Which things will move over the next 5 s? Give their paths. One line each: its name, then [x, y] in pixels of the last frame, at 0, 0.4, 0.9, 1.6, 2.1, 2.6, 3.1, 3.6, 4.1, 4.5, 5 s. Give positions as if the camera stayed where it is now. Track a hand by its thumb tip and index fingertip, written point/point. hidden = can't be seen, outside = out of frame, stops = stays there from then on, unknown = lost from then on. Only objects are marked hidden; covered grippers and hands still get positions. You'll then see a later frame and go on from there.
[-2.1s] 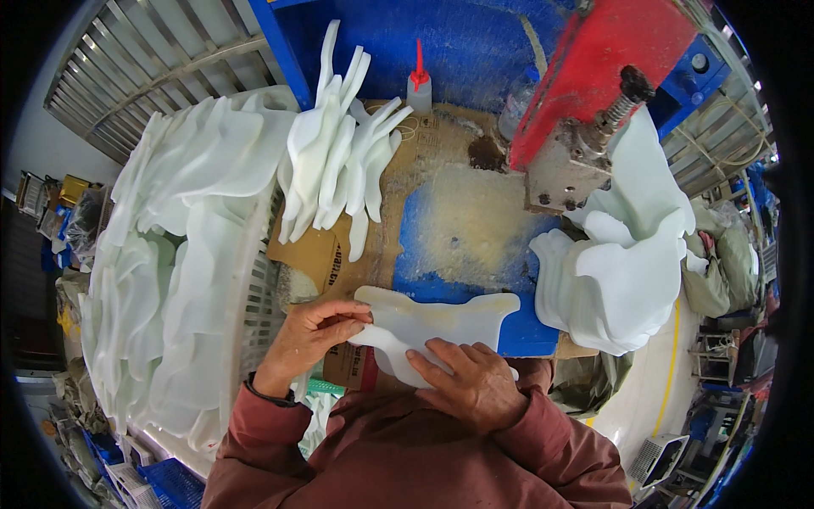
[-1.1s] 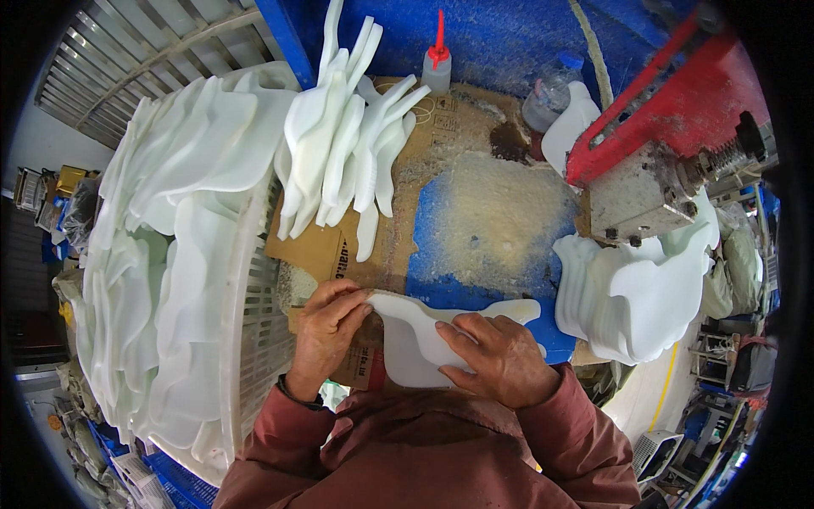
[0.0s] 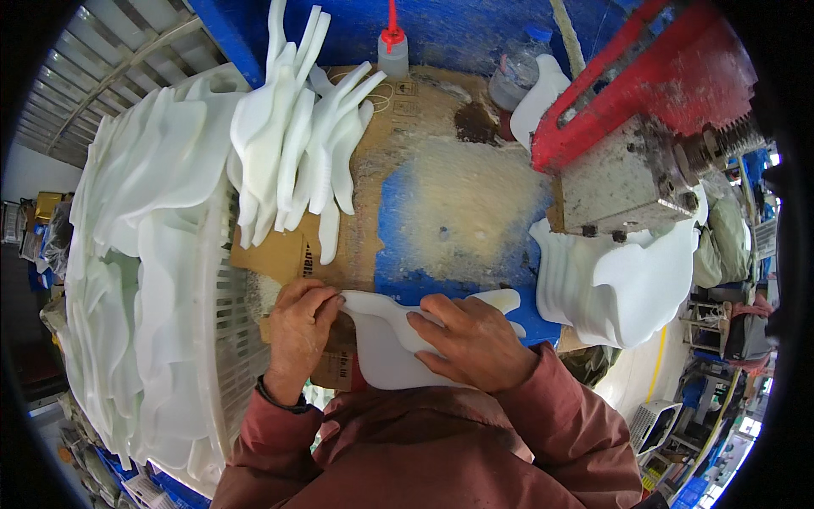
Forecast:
white winged foam panel: [407, 350] [407, 350] [407, 350] [407, 350] [407, 350] [407, 350] [407, 350] [407, 350] [407, 350] [400, 331] [446, 344]
narrow wavy white foam strip: [412, 326] [409, 325] [433, 324] [431, 322] [432, 323] [417, 314] [415, 312] [416, 310] [415, 310] [406, 309] [458, 288]
left hand: [335, 300]/[330, 292] [352, 307]/[350, 296] [404, 334]/[400, 322] [408, 336]/[401, 327] [408, 334]/[404, 321] [456, 328]/[456, 320] [453, 331]/[454, 321] [453, 330]/[454, 320] [449, 333]/[453, 319] [453, 333]/[457, 320] [453, 297]/[453, 275]
right hand: [429, 356]/[419, 322] [430, 346]/[420, 318] [483, 334]/[483, 316] [483, 307]/[483, 296] [482, 304]/[492, 286] [488, 303]/[498, 286] [504, 305]/[508, 297] [507, 299]/[507, 291] [508, 295]/[511, 293] [509, 295]/[512, 291] [515, 269]/[520, 259]

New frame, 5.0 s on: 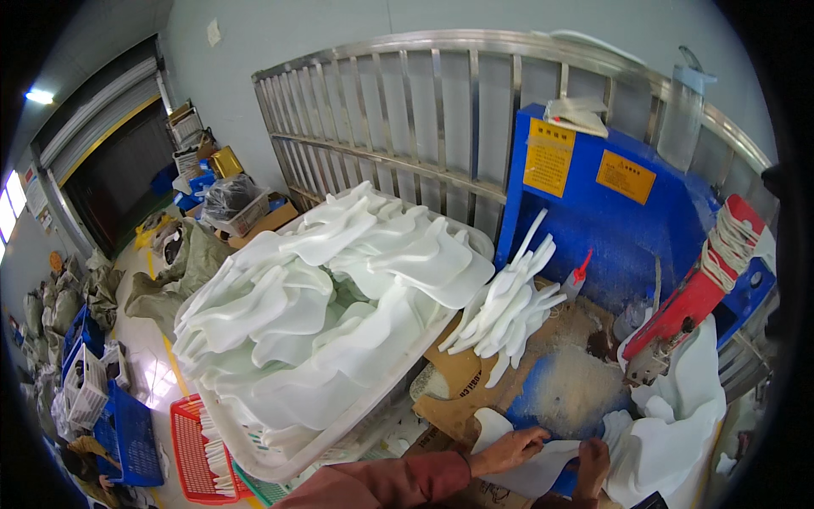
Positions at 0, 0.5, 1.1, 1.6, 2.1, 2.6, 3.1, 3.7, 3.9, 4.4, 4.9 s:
white winged foam panel: [528, 467] [525, 469] [393, 439] [322, 423] [344, 433] hidden hidden hidden hidden hidden hidden
narrow wavy white foam strip: [541, 448] [540, 446] [404, 389] hidden hidden hidden hidden hidden hidden hidden hidden
white winged foam panel: [664, 452] [664, 452] [664, 452] [664, 452] [664, 452] [666, 433] [669, 432] [617, 452] [607, 440] [602, 476] [592, 439]
left hand: [536, 451]/[543, 437] [523, 446]/[543, 413] [381, 413]/[399, 372] [253, 381]/[256, 356] unknown
right hand: [583, 446]/[588, 443] [559, 467]/[578, 449] [570, 457]/[588, 426] [529, 482]/[536, 463] [632, 485]/[666, 457] [625, 459]/[643, 447] [643, 444]/[655, 436] outside outside outside/[539, 508] outside/[531, 507]

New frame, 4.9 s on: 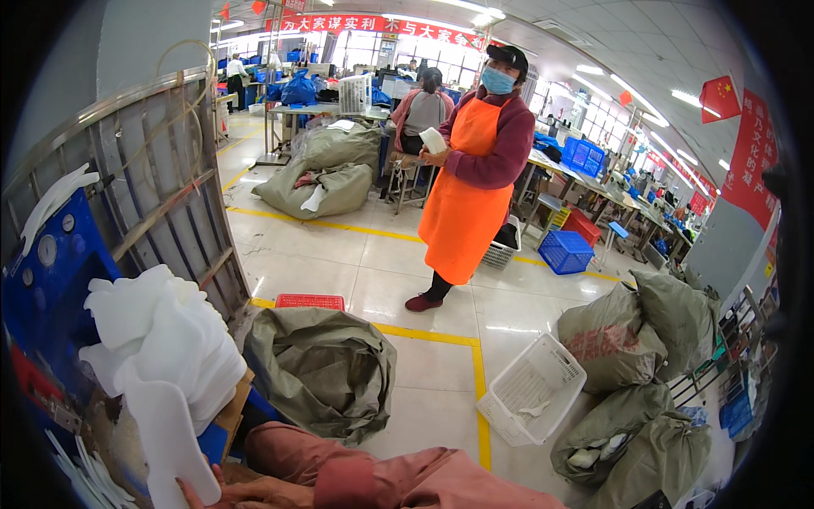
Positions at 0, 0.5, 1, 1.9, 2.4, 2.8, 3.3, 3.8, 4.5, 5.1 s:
white winged foam panel: [168, 439] [174, 443] [183, 451] [195, 451] stops
left hand: [183, 483]/[194, 468] [189, 480]/[206, 468] [195, 484]/[200, 474] [221, 484]/[210, 478] [227, 489]/[213, 481] [228, 487]/[218, 478] [225, 483]/[222, 473] [222, 482]/[224, 472] [223, 474]/[230, 464] [224, 472]/[236, 461]
right hand: [238, 505]/[226, 501] outside outside outside outside stops

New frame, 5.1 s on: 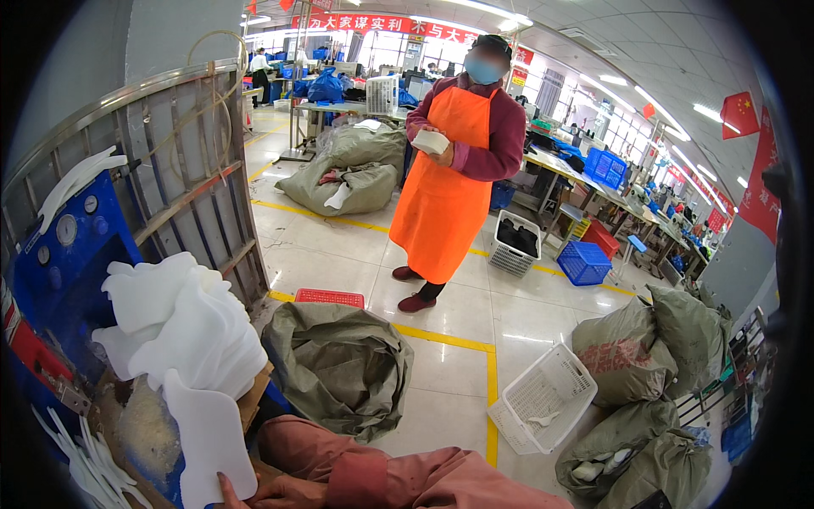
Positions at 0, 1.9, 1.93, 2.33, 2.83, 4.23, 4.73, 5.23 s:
left hand: [235, 461]/[248, 450] [234, 478]/[259, 467] [234, 478]/[259, 466] [234, 471]/[257, 460] [226, 468]/[243, 459] [222, 477]/[236, 471] [225, 478]/[238, 470] [220, 482]/[232, 475]

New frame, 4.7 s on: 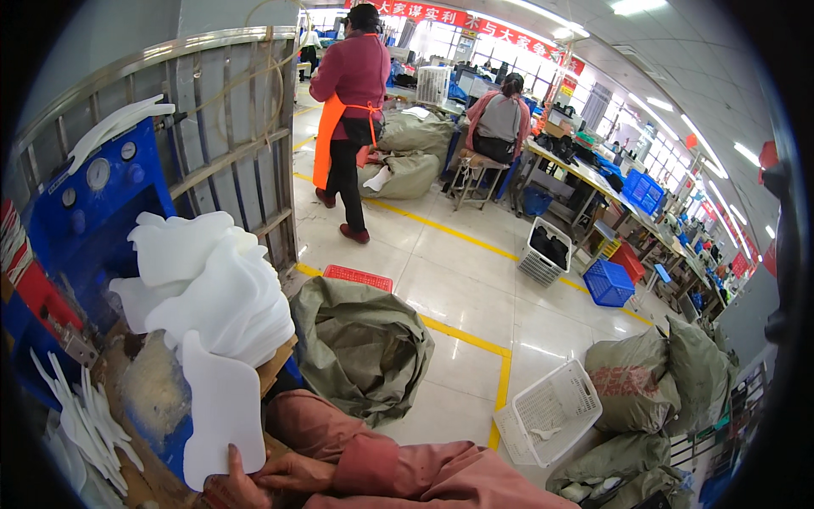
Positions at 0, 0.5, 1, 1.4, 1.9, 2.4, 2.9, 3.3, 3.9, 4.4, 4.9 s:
white winged foam panel: [223, 410] [220, 414] [233, 415] [224, 452] [173, 460] [140, 454] [136, 452] [136, 445] [135, 420] [142, 397] [135, 390]
left hand: [229, 447]/[243, 439] [222, 451]/[235, 444] [242, 461]/[230, 443] [229, 487]/[210, 466] [172, 490]/[157, 474] [135, 482]/[118, 465] [129, 481]/[112, 462] [130, 474]/[113, 454] [122, 447]/[110, 427] [125, 421]/[115, 401] [118, 412]/[109, 393]
right hand: [263, 483]/[254, 484] [263, 487]/[255, 487] [283, 484]/[276, 486] [258, 402]/[243, 398] [183, 414]/[180, 411] [141, 397]/[138, 396] [136, 395]/[132, 395] [142, 390]/[137, 386] [148, 367]/[144, 361] [157, 344]/[156, 334] [148, 339]/[150, 329]

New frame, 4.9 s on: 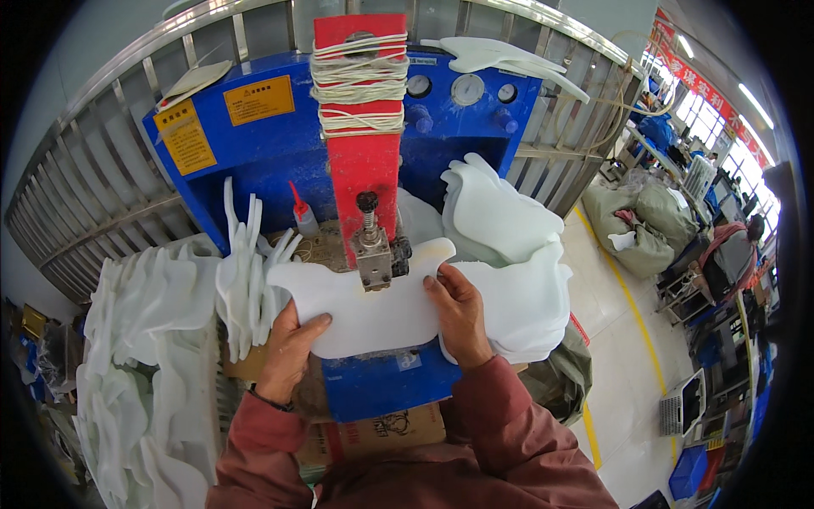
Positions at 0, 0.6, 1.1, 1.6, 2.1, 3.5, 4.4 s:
white winged foam panel: [369, 310] [390, 321] [405, 326] [424, 331] [441, 337] [374, 398] [371, 394]
left hand: [328, 317]/[326, 290] [346, 332]/[341, 297] [364, 335]/[356, 297] [382, 341]/[375, 301] [401, 346]/[392, 305] [339, 412]/[330, 392] [227, 277]/[220, 271]
right hand: [429, 281]/[428, 268] [451, 294]/[447, 278] [468, 300]/[467, 286] [486, 307]/[483, 293] [505, 314]/[501, 303] [424, 381]/[431, 372] [438, 395]/[437, 388]

